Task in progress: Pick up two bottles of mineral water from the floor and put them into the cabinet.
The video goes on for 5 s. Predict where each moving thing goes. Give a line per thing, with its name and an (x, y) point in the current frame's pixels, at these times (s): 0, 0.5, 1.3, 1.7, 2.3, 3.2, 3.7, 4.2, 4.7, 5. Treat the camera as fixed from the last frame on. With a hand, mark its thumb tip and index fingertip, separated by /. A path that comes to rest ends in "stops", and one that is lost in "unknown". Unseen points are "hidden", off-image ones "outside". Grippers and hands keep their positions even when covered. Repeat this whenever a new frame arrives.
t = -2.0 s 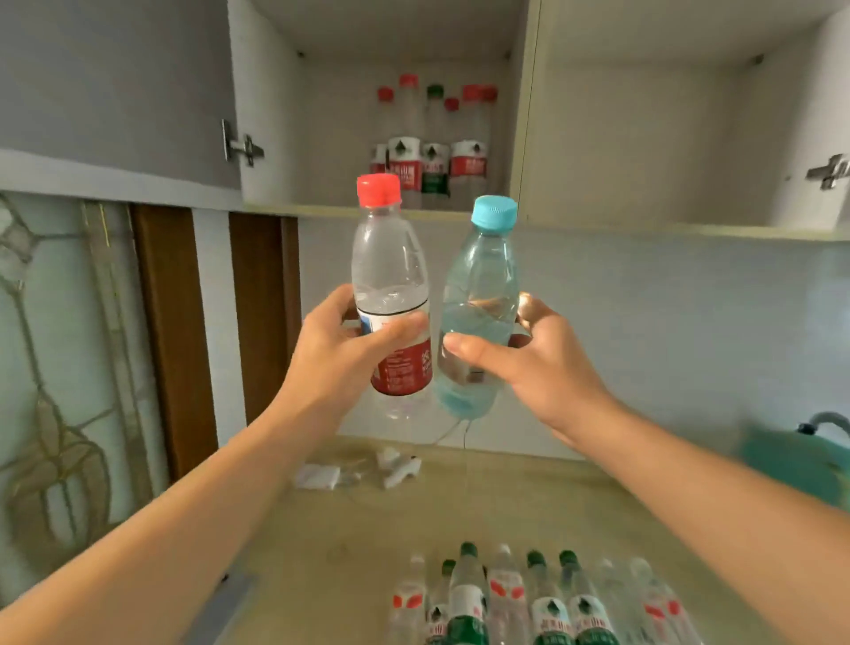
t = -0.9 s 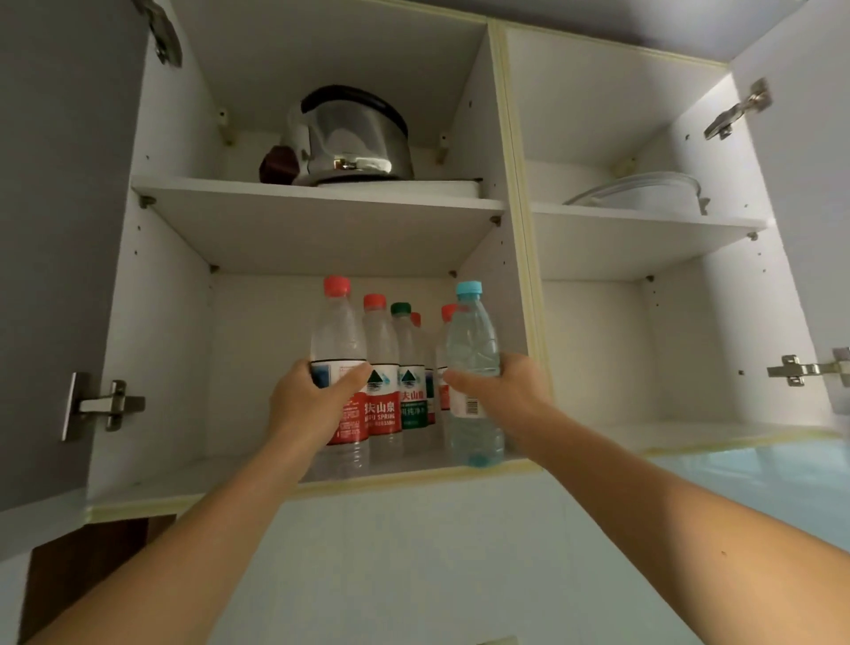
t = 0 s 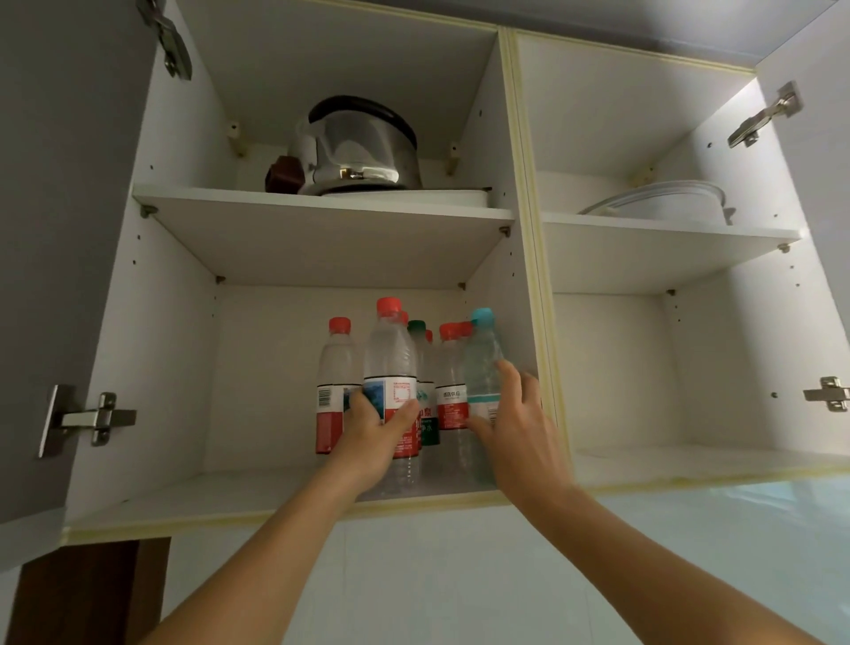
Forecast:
red-capped water bottle with red and white label: (390, 395) (401, 398) (389, 398) (336, 400) (284, 399) (269, 405) (257, 405) (257, 407) (253, 395) (253, 395)
red-capped water bottle with red and white label: (337, 395) (337, 395) (334, 400) (261, 405) (235, 401) (233, 406) (227, 406) (225, 408) (219, 401) (219, 401)
left hand: (413, 398)/(381, 390) (395, 388)/(377, 381) (371, 424)/(352, 396) (288, 431)/(276, 398) (254, 436)/(246, 412) (225, 448)/(238, 363) (214, 429)/(225, 355) (209, 425)/(226, 356) (261, 410)/(244, 353) (335, 384)/(306, 335)
right hand: (465, 418)/(496, 361) (435, 451)/(445, 395) (378, 439)/(414, 381) (324, 447)/(359, 388) (280, 446)/(307, 407) (273, 446)/(292, 364) (272, 439)/(269, 359) (269, 440)/(270, 361) (282, 408)/(282, 348) (364, 363)/(358, 325)

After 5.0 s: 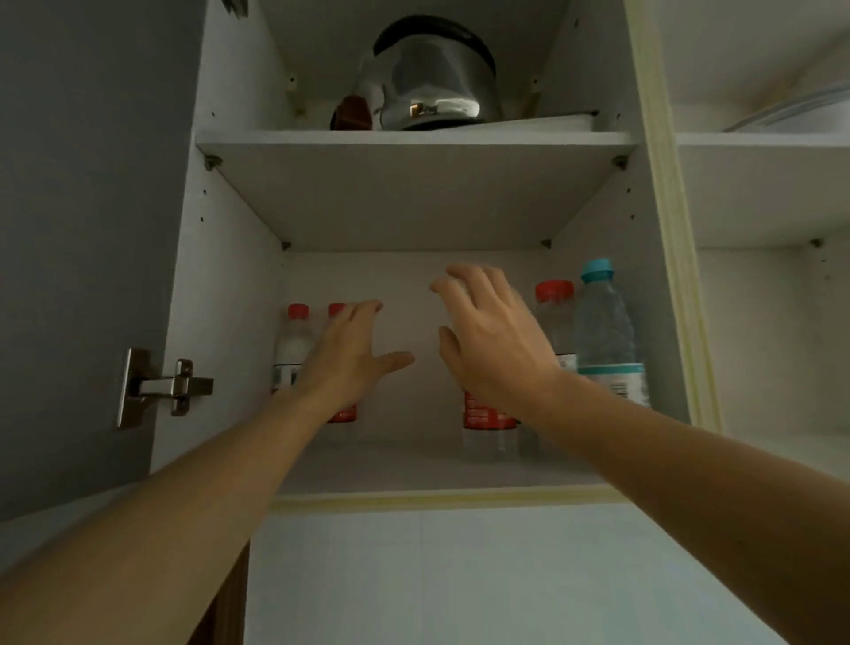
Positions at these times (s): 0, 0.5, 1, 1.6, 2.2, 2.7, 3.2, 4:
blue-tinted water bottle with turquoise cap: (608, 354) (608, 354) (567, 367) (463, 374) (432, 378) (413, 377) stops
red-capped water bottle with red and white label: (489, 399) (491, 369) (467, 366) (387, 371) (377, 374) stops
left hand: (414, 352)/(379, 299) (521, 382)/(475, 330) (492, 385)/(462, 330) (407, 389)/(386, 330) (403, 416)/(386, 293) (379, 404)/(370, 311) (380, 403)/(374, 319) (376, 411)/(378, 325)
right hand: (451, 327)/(442, 283) (584, 388)/(598, 305) (542, 388)/(603, 304) (442, 405)/(459, 368) (409, 431)/(448, 324) (410, 429)/(437, 334) (414, 426)/(405, 327) (415, 415)/(415, 332)

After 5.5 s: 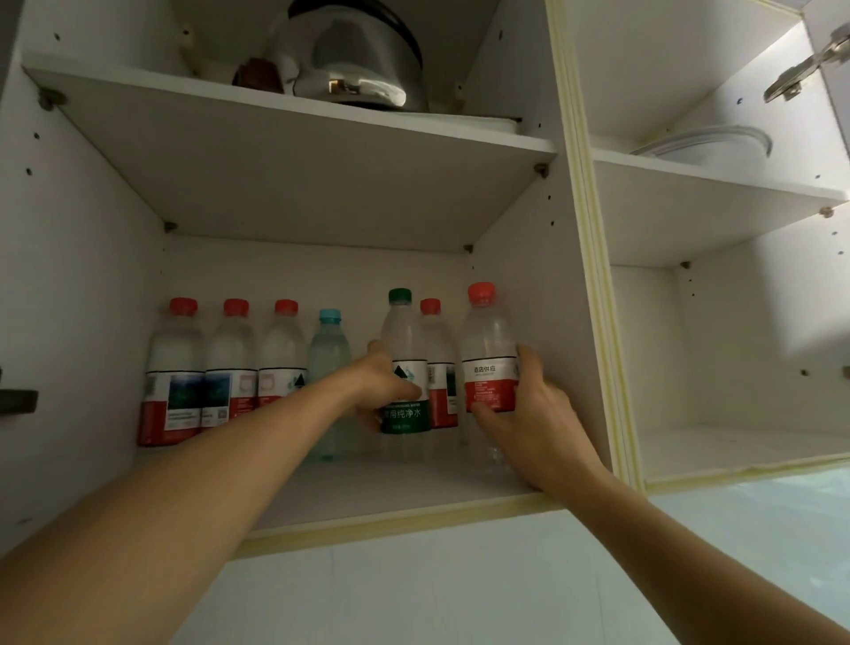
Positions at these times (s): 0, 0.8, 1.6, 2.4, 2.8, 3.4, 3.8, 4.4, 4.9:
green-capped water bottle with green and white label: (404, 376) (426, 376) stops
red-capped bottle with plain white and red label: (489, 376) (491, 375) (464, 377) (375, 384) (381, 385) stops
red-capped clear bottle without label: hidden hidden (493, 358) (493, 376) (493, 372) (491, 378) (341, 378) (251, 377) (268, 491)
left hand: (419, 394)/(393, 361) (437, 394)/(409, 366) (456, 331)/(436, 323) (390, 395)/(360, 311) (392, 409)/(393, 331) (512, 362)/(494, 354) (373, 367)/(339, 331) (284, 384)/(222, 342) outside
right hand: (472, 401)/(507, 346) (475, 402)/(513, 345) (454, 409)/(483, 355) (469, 417)/(471, 380) (475, 423)/(471, 392) (496, 412)/(488, 383) (430, 446)/(435, 414) (435, 442)/(439, 417) outside

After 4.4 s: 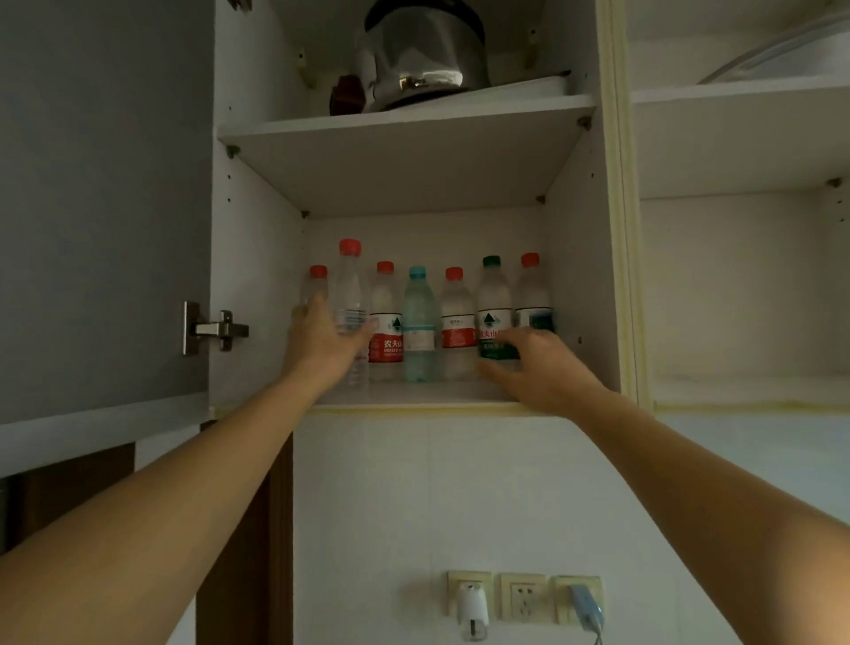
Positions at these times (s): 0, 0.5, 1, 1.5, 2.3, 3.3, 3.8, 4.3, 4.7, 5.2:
left hand: (372, 321)/(336, 295) (419, 468)/(387, 541) outside unknown
right hand: (474, 363)/(487, 348) (568, 535)/(560, 545) unknown

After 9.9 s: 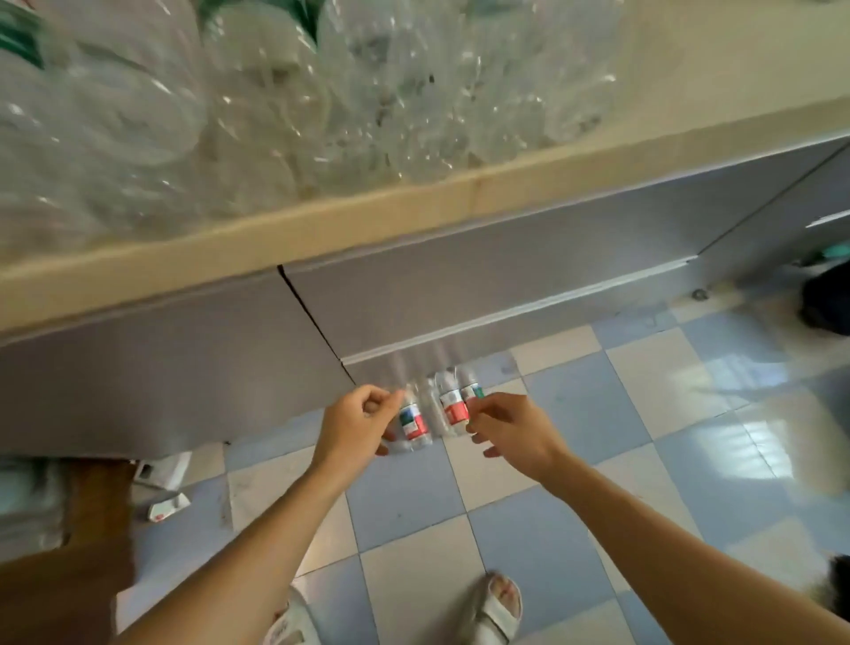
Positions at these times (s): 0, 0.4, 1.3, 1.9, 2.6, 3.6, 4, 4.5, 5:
red-capped water bottle with red and white label: (412, 418) (412, 418) (394, 449) (380, 458) (368, 434) (331, 445) (91, 430) hidden hidden
clear bottle with wide white cap: (432, 410) (432, 410) (415, 439) (404, 451) (395, 423) (383, 425) (267, 403) hidden hidden
left hand: (402, 390)/(396, 407) (408, 417)/(397, 413) (403, 451)/(382, 430) (387, 428)/(375, 417) (381, 438)/(367, 422) (359, 455)/(338, 443) (180, 454)/(140, 422) unknown
right hand: (476, 421)/(467, 423) (449, 421)/(447, 421) (416, 445)/(416, 426) (388, 428)/(396, 416) (389, 435)/(393, 408) (372, 455)/(377, 422) (239, 471)/(257, 403) unknown

